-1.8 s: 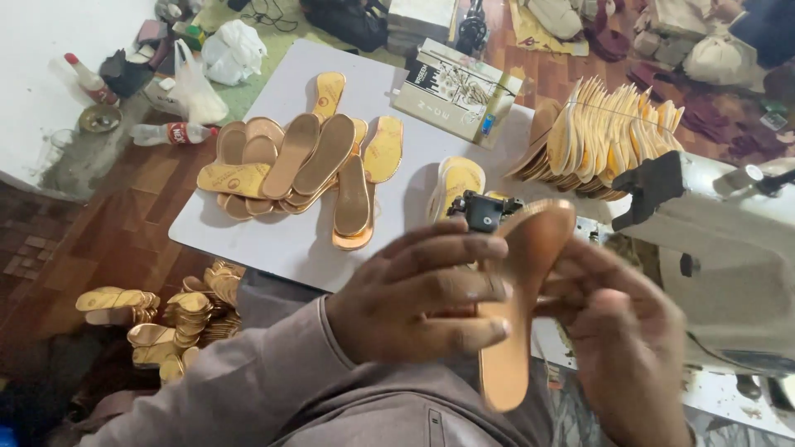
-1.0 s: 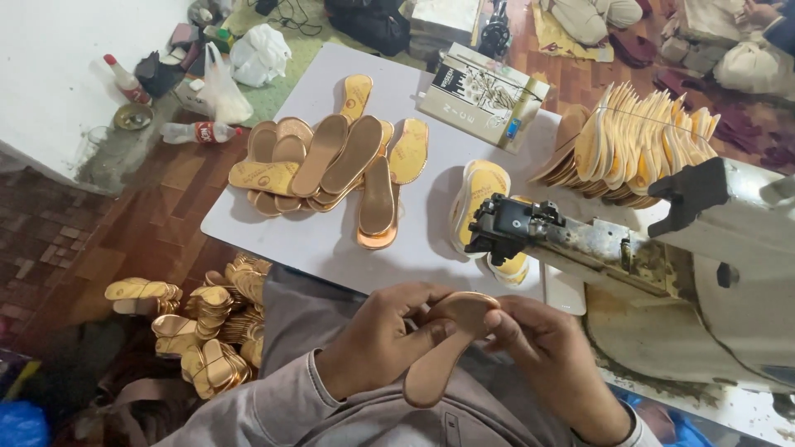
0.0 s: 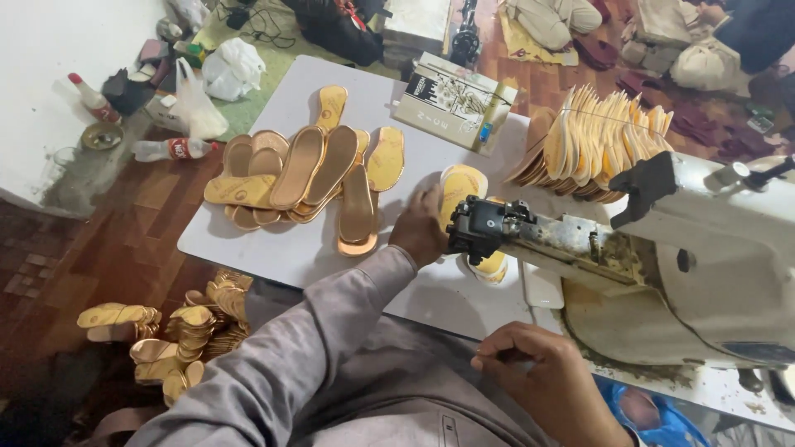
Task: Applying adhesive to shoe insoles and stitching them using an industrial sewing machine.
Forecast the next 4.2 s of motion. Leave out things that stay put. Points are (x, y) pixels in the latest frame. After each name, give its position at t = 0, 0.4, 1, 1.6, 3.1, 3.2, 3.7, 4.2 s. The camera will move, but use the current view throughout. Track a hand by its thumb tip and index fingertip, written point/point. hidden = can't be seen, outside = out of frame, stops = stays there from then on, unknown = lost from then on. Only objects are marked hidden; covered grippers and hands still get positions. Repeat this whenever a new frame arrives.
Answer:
yellow printed insole: (460, 201) (399, 201) (450, 194) (430, 226) (496, 229) (505, 232) (512, 225) (494, 205)
left hand: (450, 227)/(440, 189) (403, 218)/(394, 202) (429, 217)/(419, 213) (413, 238)/(408, 213) (489, 219)/(472, 214) (491, 217)/(461, 217) (496, 217)/(469, 204) (488, 183)/(463, 189)
right hand: (475, 362)/(484, 363) (460, 362)/(466, 362) (479, 350)/(468, 347) (437, 262)/(434, 249) (668, 213)/(781, 119) (684, 192)/(792, 93) (651, 183)/(690, 120) (647, 180)/(684, 128)

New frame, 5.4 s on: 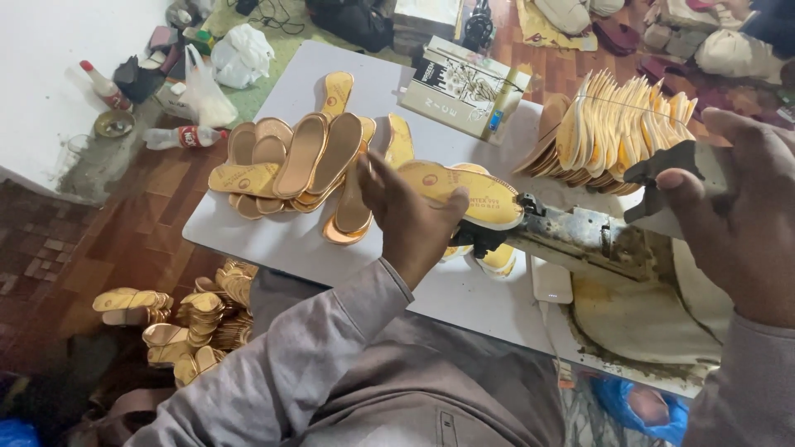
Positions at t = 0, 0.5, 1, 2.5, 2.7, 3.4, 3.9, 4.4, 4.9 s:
yellow printed insole: (460, 192) (473, 211) (493, 238) (482, 195) (480, 205) (505, 246) (469, 147) (506, 246) (611, 353)
left hand: (463, 190)/(383, 154) (497, 196)/(493, 189) (500, 234)/(472, 220) (492, 191)/(500, 161) (510, 198)/(511, 193) (509, 231)/(473, 222) (464, 135)/(456, 156) (504, 263)/(475, 175) (642, 345)/(652, 326)
right hand: (662, 168)/(713, 115) (659, 172)/(707, 118) (660, 164)/(712, 115) (659, 169)/(714, 116) (659, 174)/(713, 120) (658, 168)/(714, 112) (665, 194)/(738, 109) (550, 300)/(548, 273) (662, 344)/(660, 326)

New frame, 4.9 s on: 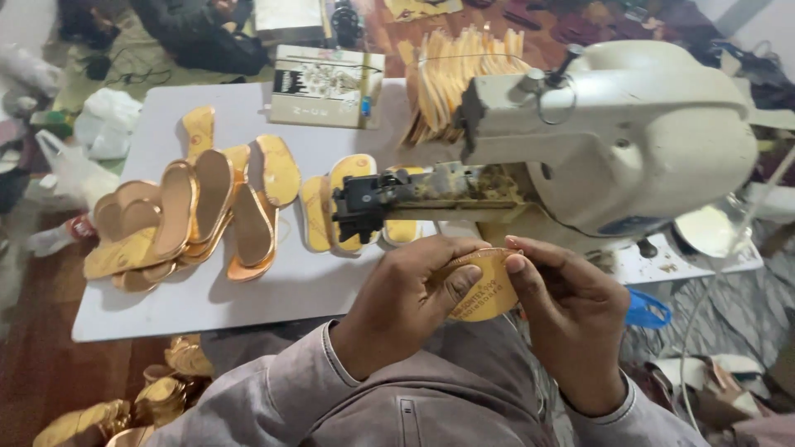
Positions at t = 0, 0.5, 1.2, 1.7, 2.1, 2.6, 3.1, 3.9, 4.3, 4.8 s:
yellow printed insole: (475, 286) (630, 319) (669, 299) (665, 300) (614, 327) (386, 361) (225, 364) (247, 301) (275, 297) (283, 284)
left hand: (479, 271)/(493, 250) (634, 309)/(631, 287) (656, 286)/(661, 268) (657, 287)/(665, 267) (626, 320)/(628, 312) (422, 344)/(452, 326) (271, 337)/(294, 305) (272, 281)/(265, 258) (287, 285)/(280, 259) (295, 285)/(286, 253)
right hand: (515, 261)/(514, 245) (717, 302)/(735, 268) (722, 270)/(714, 241) (732, 294)/(725, 261) (718, 374)/(736, 310) (472, 346)/(452, 334) (336, 313)/(328, 313) (342, 288)/(295, 255) (358, 292)/(309, 252) (359, 281)/(311, 244)

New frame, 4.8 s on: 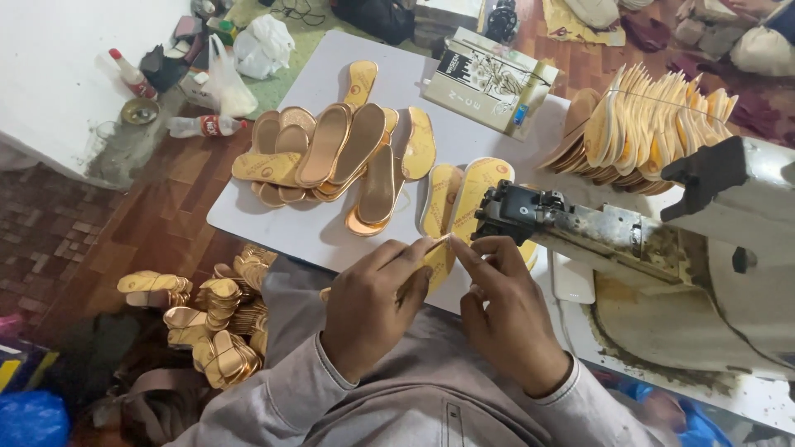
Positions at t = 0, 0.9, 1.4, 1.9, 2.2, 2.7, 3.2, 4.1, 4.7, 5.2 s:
yellow printed insole: (422, 266) (414, 158) (434, 153) stops
yellow printed insole: (439, 200) (439, 200) (429, 244) (449, 246) (423, 214) (425, 213) (433, 215) (511, 196) (522, 269) (516, 236)
left hand: (426, 269)/(430, 235) (438, 214)/(429, 186) (423, 234)/(434, 176) (446, 251)/(458, 249) (408, 209)/(424, 179) (408, 207)/(415, 185) (433, 216)/(430, 197) (508, 208)/(511, 181) (517, 287)/(518, 262) (509, 261)/(515, 222)
right hand: (478, 290)/(451, 236) (517, 356)/(508, 295) (458, 309)/(497, 232) (471, 336)/(487, 248) (466, 361)/(484, 274) (450, 318)/(505, 245) (466, 329)/(474, 280) (561, 230)/(552, 217) (542, 302)/(519, 294) (541, 257)/(519, 247)

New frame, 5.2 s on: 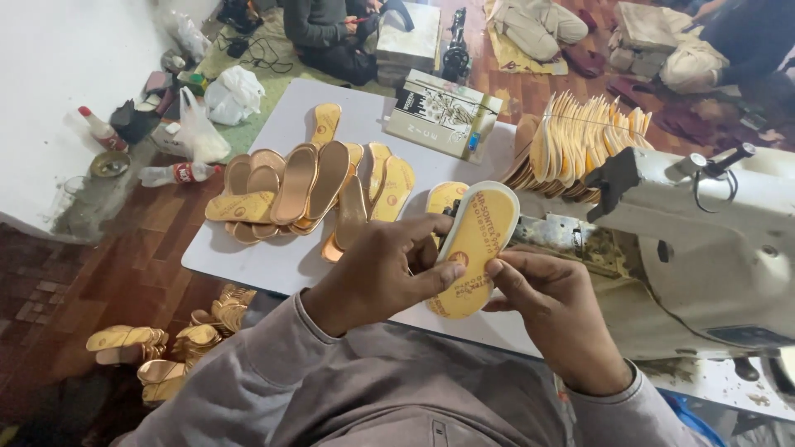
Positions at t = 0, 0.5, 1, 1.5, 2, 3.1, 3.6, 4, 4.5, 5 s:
yellow printed insole: (473, 250) (478, 228) (480, 226) (478, 218) (471, 193) (467, 213) (462, 232) (465, 244) (479, 214) (460, 188)
left hand: (463, 270)/(466, 236) (478, 216)/(461, 202) (478, 214)/(459, 196) (480, 205)/(466, 197) (468, 184)/(443, 196) (484, 204)/(484, 199) (481, 210)/(467, 210) (479, 223)/(443, 230) (478, 210)/(472, 201) (463, 188)/(447, 193)
right hand: (493, 265)/(475, 258) (635, 202)/(731, 107) (642, 194)/(699, 126) (638, 194)/(691, 130) (644, 199)/(685, 136) (642, 199)/(700, 129) (644, 194)/(686, 132) (640, 194)/(685, 133) (641, 198)/(678, 138) (635, 196)/(687, 136)

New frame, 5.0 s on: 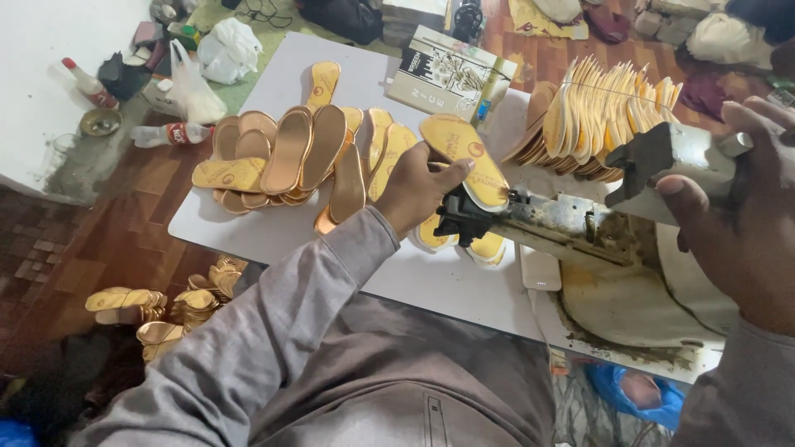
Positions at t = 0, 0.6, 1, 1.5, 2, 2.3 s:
yellow printed insole: (467, 161) (449, 176) (473, 193) (479, 198) (463, 226) (494, 240)
left hand: (470, 162)/(452, 167) (455, 186)/(386, 126) (501, 189)/(501, 182) (501, 187)/(498, 184) (500, 189)/(474, 189) (497, 220)/(460, 213)

